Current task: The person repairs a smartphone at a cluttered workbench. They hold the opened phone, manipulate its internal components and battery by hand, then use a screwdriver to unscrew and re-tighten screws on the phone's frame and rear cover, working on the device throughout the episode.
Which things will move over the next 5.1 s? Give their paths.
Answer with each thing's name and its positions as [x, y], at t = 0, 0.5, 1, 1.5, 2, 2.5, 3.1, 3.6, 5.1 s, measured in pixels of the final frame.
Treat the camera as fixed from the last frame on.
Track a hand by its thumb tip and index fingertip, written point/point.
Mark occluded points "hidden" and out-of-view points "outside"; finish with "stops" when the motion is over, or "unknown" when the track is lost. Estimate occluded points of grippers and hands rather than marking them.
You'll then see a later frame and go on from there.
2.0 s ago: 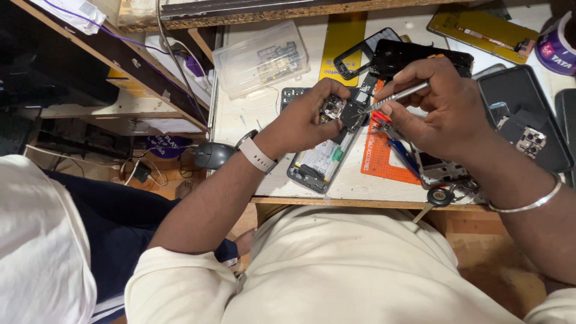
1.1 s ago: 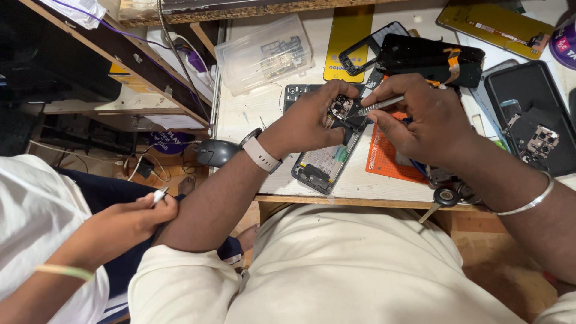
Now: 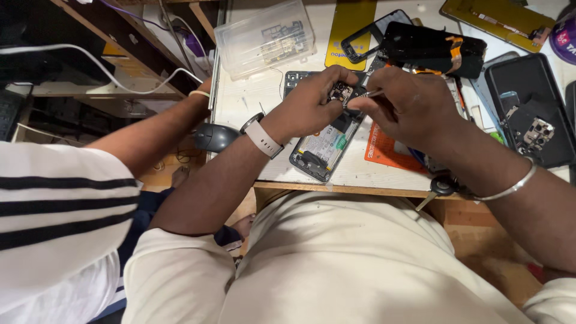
opened smartphone with exposed battery: [329, 131] [330, 130] [287, 60] [300, 61] [317, 89] [330, 98] [331, 99] [331, 96] [325, 88]
silver precision screwdriver: [364, 96] [367, 96] [424, 58] [384, 70] [381, 69] [392, 68] [389, 73] [392, 71] [369, 114]
left hand: [341, 106]/[353, 80] [343, 104]/[354, 80] [284, 33]/[279, 5] [294, 44]/[296, 24] [324, 79]/[331, 68] [349, 92]/[349, 86] [353, 93]/[351, 88] [350, 94]/[345, 88] [342, 95]/[330, 64]
right hand: [357, 109]/[366, 88] [358, 111]/[364, 85] [415, 62]/[442, 30] [385, 73]/[394, 49] [385, 72]/[395, 48] [391, 75]/[406, 47] [389, 77]/[405, 49] [391, 77]/[406, 48] [370, 119]/[376, 96]

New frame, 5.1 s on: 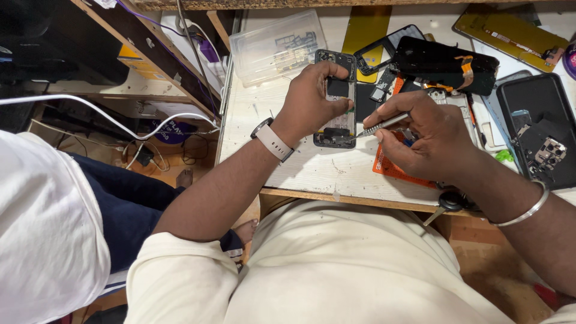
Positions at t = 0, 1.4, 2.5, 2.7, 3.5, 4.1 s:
opened smartphone with exposed battery: [335, 99] [332, 99] [333, 99] [332, 100] [331, 80] [339, 85]
silver precision screwdriver: [380, 126] [365, 129] [366, 127] [365, 127] [412, 87] [368, 92]
left hand: [351, 106]/[342, 75] [348, 101]/[340, 72] [350, 99]/[342, 67] [350, 100]/[342, 68] [345, 72]/[341, 45] [350, 74]/[349, 49]
right hand: [380, 131]/[387, 109] [357, 145]/[361, 123] [360, 141]/[366, 119] [361, 141]/[367, 115] [397, 95]/[397, 58] [355, 106]/[356, 101]

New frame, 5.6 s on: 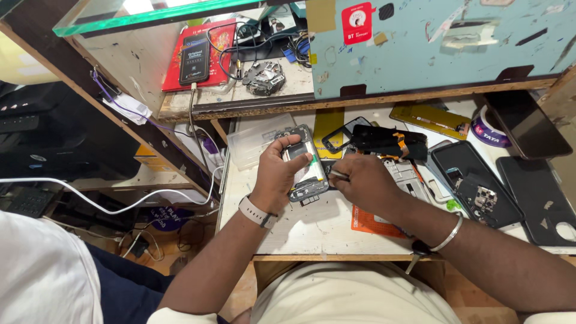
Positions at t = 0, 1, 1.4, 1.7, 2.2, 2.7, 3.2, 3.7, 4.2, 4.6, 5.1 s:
silver precision screwdriver: [337, 175] [357, 143] [352, 148] [352, 150] [353, 150] [355, 167] [353, 171] stops
left hand: [311, 154]/[301, 136] [312, 162]/[305, 142] [312, 162]/[310, 146] stops
right hand: [332, 181]/[336, 179] [367, 129]/[358, 139] [354, 145]/[358, 126] [353, 150]/[356, 132] [353, 150]/[357, 132] [358, 163]/[347, 146] [349, 166]/[345, 147] stops

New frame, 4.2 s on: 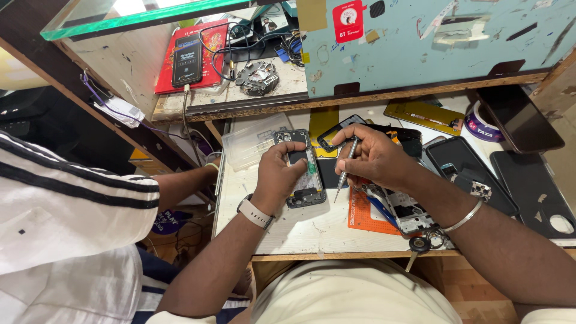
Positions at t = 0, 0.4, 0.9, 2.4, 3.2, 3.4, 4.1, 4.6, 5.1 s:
silver precision screwdriver: [346, 169] [345, 170] [345, 170] [346, 168] [345, 168] [345, 168] [344, 169] [344, 169] [348, 155]
left hand: [306, 161]/[306, 148] [306, 162]/[303, 148] [305, 160]/[303, 147] [304, 160]/[304, 147] [299, 159]/[303, 147] [300, 158]/[304, 145] [307, 162]/[303, 146] [302, 159]/[303, 148] [290, 150]/[293, 140]
right hand: [340, 166]/[336, 147] [340, 165]/[336, 146] [341, 166]/[336, 145] [343, 163]/[338, 143] [341, 163]/[337, 144] [340, 164]/[336, 144] [340, 165]/[335, 145] [339, 165]/[335, 145] [345, 157]/[345, 135]

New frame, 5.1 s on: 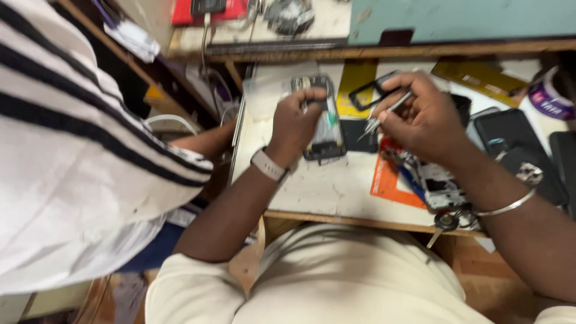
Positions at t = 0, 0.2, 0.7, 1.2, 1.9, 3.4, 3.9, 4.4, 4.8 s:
opened smartphone with exposed battery: [319, 118] [304, 106] [305, 108] [321, 127] [331, 131] [339, 145] [338, 151] [337, 154] [337, 158]
silver precision screwdriver: [384, 115] [377, 126] [367, 120] [384, 108] [389, 100] [387, 103] [378, 109] [376, 115] [371, 118]
left hand: [318, 103]/[323, 92] [303, 96]/[309, 84] [303, 95]/[309, 83] [327, 118]/[334, 115] [350, 129]/[346, 123] [343, 129]/[345, 97] [344, 135]/[349, 103] [342, 138]/[348, 106] [344, 144]/[350, 110]
right hand: [381, 117]/[385, 92] [376, 127]/[378, 102] [371, 122]/[371, 103] [388, 107]/[393, 86] [391, 102]/[395, 81] [391, 106]/[404, 87] [377, 112]/[388, 95] [366, 119]/[380, 98] [362, 128]/[374, 105]

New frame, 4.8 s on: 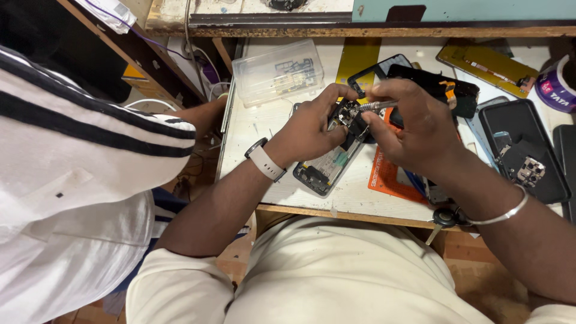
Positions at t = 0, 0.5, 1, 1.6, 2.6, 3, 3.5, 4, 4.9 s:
opened smartphone with exposed battery: [334, 148] [333, 147] [334, 147] [334, 145] [312, 120] [292, 117] [318, 137] [325, 141] [326, 135]
silver precision screwdriver: [373, 106] [378, 106] [382, 107] [386, 113] [409, 90] [371, 126] [390, 103] [387, 101] [388, 96]
left hand: [342, 132]/[350, 96] [345, 132]/[353, 95] [344, 131]/[353, 94] [344, 130]/[353, 93] [327, 91]/[321, 96] [311, 79]/[295, 89] [340, 133]/[334, 122] [349, 126]/[346, 123] [348, 122]/[347, 117]
right hand: [364, 117]/[377, 93] [373, 110]/[385, 87] [376, 113]/[390, 88] [382, 115]/[394, 90] [401, 91]/[425, 72] [369, 126]/[375, 103] [387, 105]/[400, 81] [386, 104]/[398, 79] [384, 101]/[399, 75]

